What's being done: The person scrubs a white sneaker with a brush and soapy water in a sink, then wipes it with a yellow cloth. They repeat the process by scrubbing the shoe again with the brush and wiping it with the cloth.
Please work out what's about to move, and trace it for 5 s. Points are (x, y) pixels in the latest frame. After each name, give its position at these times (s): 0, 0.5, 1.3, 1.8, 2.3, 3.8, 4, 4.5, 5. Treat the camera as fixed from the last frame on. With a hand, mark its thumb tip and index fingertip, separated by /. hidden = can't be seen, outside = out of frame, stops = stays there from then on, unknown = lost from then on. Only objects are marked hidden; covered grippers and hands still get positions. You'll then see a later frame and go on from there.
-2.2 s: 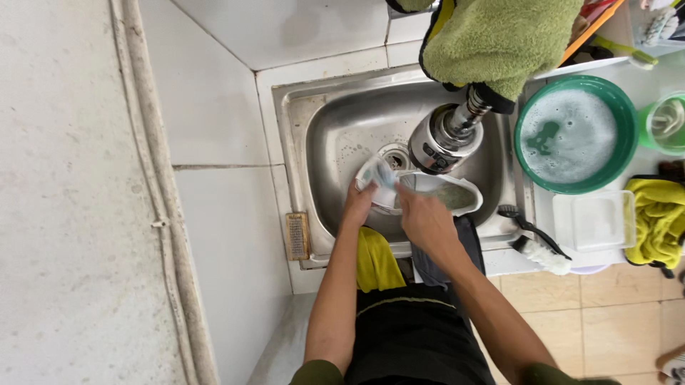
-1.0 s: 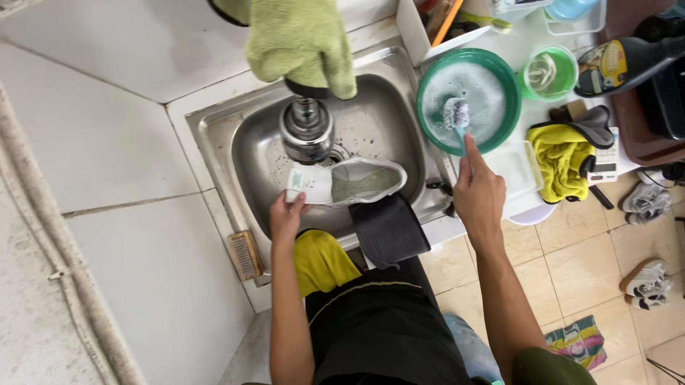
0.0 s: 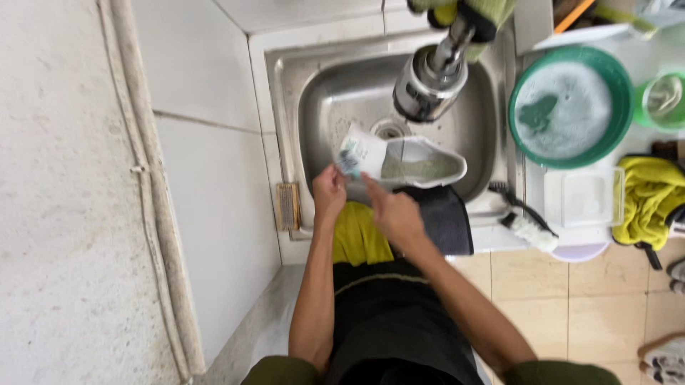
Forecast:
white sneaker: (405, 161) (398, 164) (398, 160) (408, 162) (378, 156) (384, 162) (378, 159) (377, 165) (373, 170)
light blue scrub brush: (359, 173) (363, 179) (356, 175) hidden hidden (365, 197) (351, 198) (345, 178) (333, 177)
left hand: (341, 173)/(346, 167) (340, 175)/(348, 170) (339, 176)/(346, 170) (339, 176)/(341, 160) (329, 161)/(326, 154) (337, 163)/(347, 167) (330, 164)/(341, 166) (318, 179)/(329, 182) (314, 182)/(320, 197)
right hand: (374, 199)/(361, 179) (381, 202)/(366, 183) (370, 198)/(360, 180) (346, 174)/(349, 174) unknown

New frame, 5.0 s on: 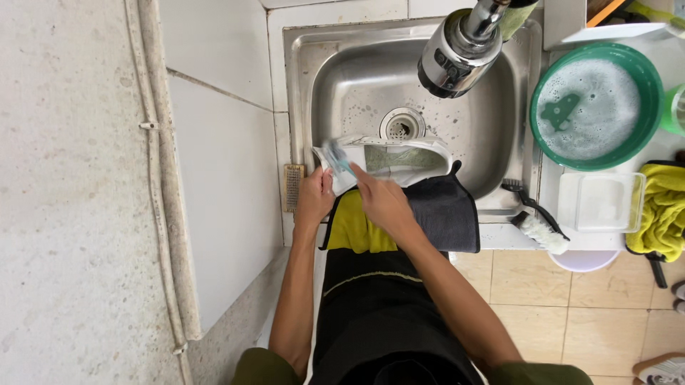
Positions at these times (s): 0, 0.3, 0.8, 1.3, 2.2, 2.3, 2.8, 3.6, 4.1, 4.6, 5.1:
light blue scrub brush: (346, 165) (375, 164) (337, 164) (340, 162) (340, 171) (337, 157) (325, 157) (357, 161) (350, 173) (353, 180) (385, 196)
left hand: (326, 168)/(331, 184) (338, 163)/(339, 179) (335, 161)/(333, 160) (334, 160)/(325, 152) (333, 166)/(328, 158) (332, 167)/(333, 161) (329, 169)/(329, 154) (329, 167)/(324, 152) (326, 159)/(334, 155) (327, 157)/(336, 163) (343, 157)/(348, 180)
right hand: (364, 187)/(352, 169) (387, 177)/(375, 156) (352, 185)/(341, 162) (357, 183)/(347, 160) (356, 189)/(346, 167) (351, 184)/(342, 162) (341, 182)/(330, 161) (363, 181)/(358, 164) (364, 195)/(357, 179) (371, 210)/(358, 190) (407, 215)/(395, 194)

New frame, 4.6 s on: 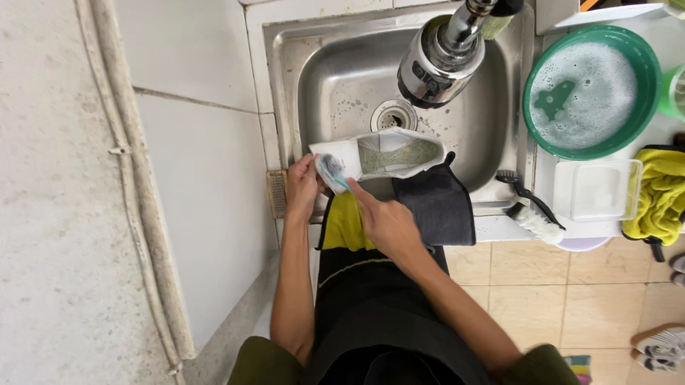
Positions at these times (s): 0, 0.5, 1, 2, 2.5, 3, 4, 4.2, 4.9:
light blue scrub brush: (344, 183) (377, 199) (347, 197) (344, 178) (363, 174) (372, 150) (370, 176) (327, 164) (324, 153)
left hand: (317, 159)/(326, 164) (333, 158)/(340, 181) (327, 155)/(339, 164) (321, 162)/(330, 180) (327, 155)/(327, 169) (322, 149)/(324, 162) (321, 146)/(321, 156) (326, 155)/(329, 157) (317, 158)/(324, 171)
right hand: (364, 213)/(350, 192) (400, 217)/(387, 196) (368, 221)/(356, 194) (368, 199)/(360, 184) (373, 188)/(364, 174) (380, 174)/(374, 157) (382, 192)/(373, 175) (347, 185)/(336, 164) (343, 182)/(330, 165)

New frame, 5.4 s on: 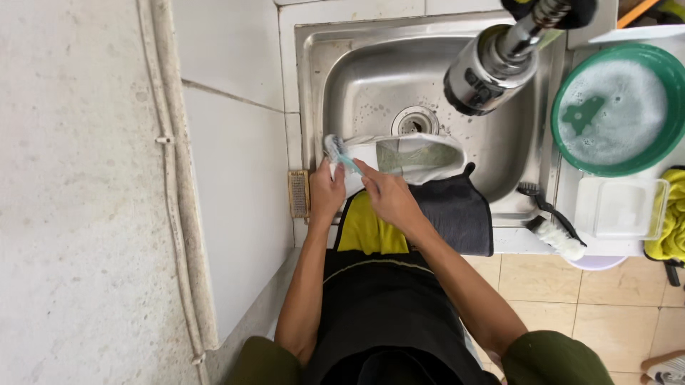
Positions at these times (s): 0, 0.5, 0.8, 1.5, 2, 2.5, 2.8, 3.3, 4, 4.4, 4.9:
light blue scrub brush: (349, 164) (367, 165) (390, 165) (366, 191) (379, 183) (394, 189) (366, 181) (359, 188) (364, 208) (383, 198) (385, 200)
left hand: (338, 165)/(335, 157) (340, 171)/(334, 164) (347, 166)/(341, 165) (341, 173)/(339, 183) (339, 169)/(339, 175) (335, 167)/(338, 169) (334, 162)/(340, 169) (335, 166)/(345, 169) (343, 162)/(348, 180) stops
right hand: (367, 184)/(357, 167) (378, 193)/(369, 174) (399, 193)/(391, 180) (386, 210)/(378, 192) (396, 199)/(387, 183) (403, 201)/(395, 191) (385, 205)/(372, 186) (379, 214)/(366, 191) (385, 230)/(373, 214) (393, 225)/(383, 206) (393, 227)/(384, 212)

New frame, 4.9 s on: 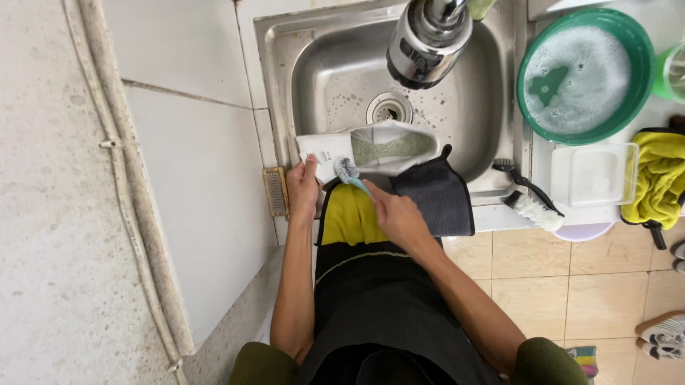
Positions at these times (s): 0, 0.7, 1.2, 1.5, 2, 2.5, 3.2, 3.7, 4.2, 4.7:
light blue scrub brush: (359, 184) (367, 171) (371, 162) (329, 153) (322, 143) (356, 156) (362, 157) (373, 164) (348, 193) (364, 181)
left hand: (311, 157)/(322, 167) (311, 153)/(322, 169) (316, 156)/(325, 174) (318, 157)/(325, 179) (324, 147)/(324, 163) (321, 153)/(321, 165) (316, 158)/(323, 166) stops
right hand: (368, 211)/(359, 197) (381, 178)/(374, 169) (379, 169)/(372, 157) (349, 165)/(338, 151) (348, 164)/(332, 146) (372, 176)/(364, 165) (377, 178)/(368, 169) (390, 177)/(379, 166) (375, 207)/(362, 194) (385, 197)/(369, 183)

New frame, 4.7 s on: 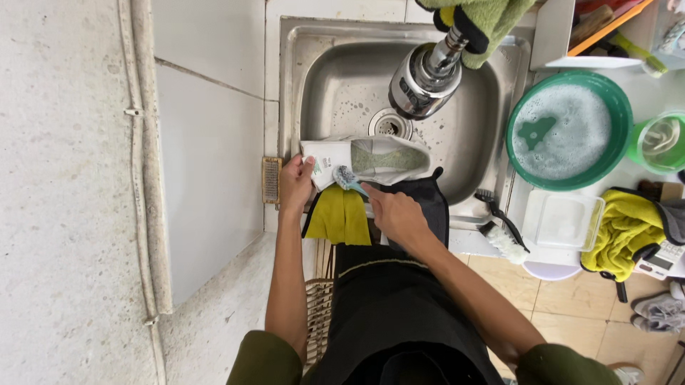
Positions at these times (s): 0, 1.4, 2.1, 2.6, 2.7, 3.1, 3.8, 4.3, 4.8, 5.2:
white sneaker: (367, 159) (371, 154) (375, 155) (377, 150) (374, 150) (363, 158) (369, 155) stops
light blue scrub brush: (356, 187) (345, 162) (412, 176) (338, 147) (338, 165) (366, 126) (560, 163) (564, 159) stops
yellow cloth with grey back: (627, 232) (627, 232) (627, 232) (627, 232) (627, 232) (627, 232) (633, 219) outside (558, 231) (425, 198)
left hand: (313, 157)/(320, 164) (319, 158)/(321, 163) (397, 180)/(359, 142) (339, 161)/(333, 143) (335, 163)/(329, 144) (347, 164)/(337, 142) (612, 237)/(630, 220) outside (578, 203)/(554, 209) (331, 156)/(340, 156)
right hand: (372, 205)/(361, 190) (361, 183)/(351, 168) (434, 188)/(425, 173) (364, 172)/(346, 155) (364, 181)/(344, 165) (394, 150)/(384, 128) (591, 218)/(612, 217) outside (514, 217)/(503, 200) (441, 221)/(431, 210)

